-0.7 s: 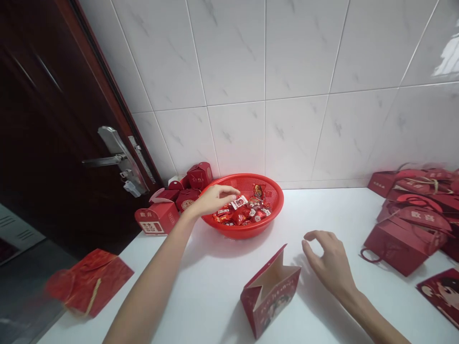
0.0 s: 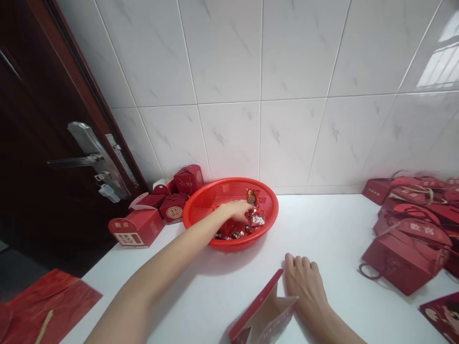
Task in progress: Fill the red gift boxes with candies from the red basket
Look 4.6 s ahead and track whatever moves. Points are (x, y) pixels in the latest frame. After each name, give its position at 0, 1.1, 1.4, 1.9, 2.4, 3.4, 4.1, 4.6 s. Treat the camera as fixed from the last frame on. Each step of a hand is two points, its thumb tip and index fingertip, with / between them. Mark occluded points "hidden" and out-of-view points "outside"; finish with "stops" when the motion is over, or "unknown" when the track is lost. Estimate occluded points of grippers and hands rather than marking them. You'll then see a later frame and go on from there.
handful of red wrapped candies: hidden hidden hidden (239, 199) (248, 200) (244, 205) (243, 199) (242, 200)
left hand: (247, 226)/(253, 214) (243, 215)/(246, 211) (233, 208)/(234, 208) (242, 204)/(237, 203) (231, 241)/(249, 231) (238, 204)/(243, 198) (243, 197)/(243, 191) (239, 196)/(241, 196)
right hand: (295, 271)/(289, 271) (296, 271)/(289, 271) (282, 236)/(279, 237) (245, 204)/(244, 205) (248, 203)/(248, 202) (249, 203)/(250, 202) (243, 202)/(246, 201) (245, 198)/(251, 198)

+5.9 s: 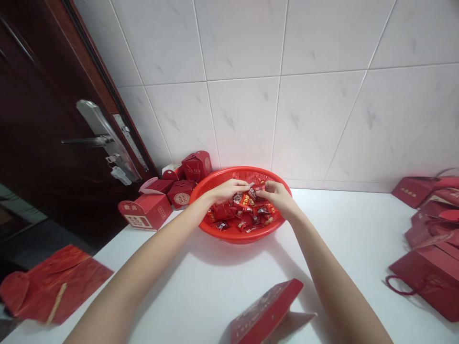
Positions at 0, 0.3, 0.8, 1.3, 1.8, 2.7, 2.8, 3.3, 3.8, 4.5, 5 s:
handful of red wrapped candies: (252, 193) (252, 194) (253, 193) (254, 191) (254, 191) (254, 195) (255, 196) (256, 194) (268, 190) (276, 185) (282, 184)
left hand: (254, 190)/(250, 193) (254, 192)/(250, 195) (246, 194)/(253, 190) (249, 190)/(252, 183) (249, 184)/(253, 177) (247, 199)/(259, 181) (249, 198)/(257, 180) (254, 197)/(257, 184) (241, 217)/(243, 210) (242, 194)/(247, 194) (249, 210)/(248, 205)
right hand: (254, 191)/(259, 192) (254, 193)/(257, 192) (255, 192)/(256, 190) (257, 189)/(257, 188) (257, 189)/(258, 188) (257, 193)/(254, 190) (255, 193)/(255, 190) (249, 198)/(256, 193) (262, 183)/(267, 185) (276, 173)/(276, 178) (284, 174)/(286, 177)

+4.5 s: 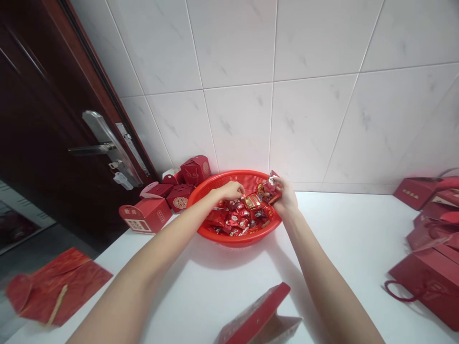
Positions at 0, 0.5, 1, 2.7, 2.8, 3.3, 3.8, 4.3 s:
left hand: (239, 198)/(244, 197) (246, 213)/(246, 208) (244, 193)/(242, 193) (250, 192)/(246, 192) (250, 194)/(249, 194) (271, 201)/(268, 202) (265, 181)/(264, 186) (260, 214)/(259, 211)
right hand: (270, 177)/(271, 181) (279, 177)/(281, 180) (279, 180)/(281, 178) (274, 177)/(274, 179) (273, 178)/(273, 179) (273, 176)/(274, 178) (267, 176)/(270, 177) (273, 176)/(275, 178)

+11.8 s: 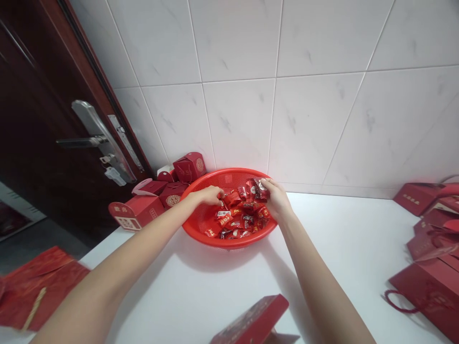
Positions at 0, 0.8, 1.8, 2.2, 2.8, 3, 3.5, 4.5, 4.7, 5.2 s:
handful of red wrapped candies: (257, 189) (265, 192) (273, 189) (273, 190) (273, 189) (273, 189) (272, 190) (263, 205) (268, 218) (292, 224)
left hand: (220, 206)/(224, 203) (232, 224)/(236, 212) (235, 202)/(248, 195) (233, 195)/(239, 195) (241, 217)/(245, 215) (245, 204)/(248, 206) (241, 219)/(245, 218) (260, 197)/(254, 195) (258, 205)/(251, 195) outside
right hand: (257, 178)/(262, 183) (264, 182)/(269, 183) (274, 181)/(278, 181) (274, 181)/(278, 181) (273, 180)/(278, 182) (273, 179)/(278, 182) (273, 180)/(277, 182) (264, 188)/(262, 193) (269, 198)/(268, 200) (290, 202)/(287, 204)

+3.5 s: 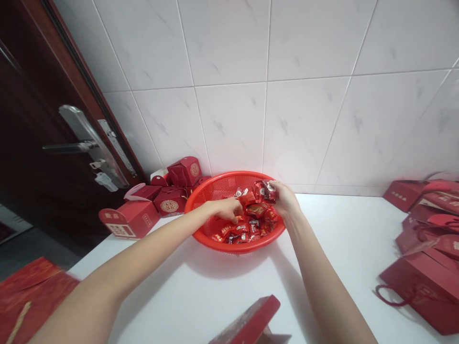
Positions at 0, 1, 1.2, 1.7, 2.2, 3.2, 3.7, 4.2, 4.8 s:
red gift box with cartoon wedding couple: (251, 325) (251, 325) (251, 325) (255, 329) (263, 308) (270, 326) (277, 330) (269, 314) (259, 276)
handful of red wrapped candies: (265, 192) (255, 207) (258, 220) (279, 226) (275, 282) outside outside hidden hidden
left hand: (236, 222)/(240, 220) (251, 199)/(246, 197) (248, 208)/(242, 198) outside outside/(248, 313) outside outside outside (242, 281)/(250, 265)
right hand: (265, 182)/(270, 183) (254, 191)/(253, 195) (257, 201)/(258, 202) (275, 204)/(275, 206) (266, 263)/(271, 263) outside unknown

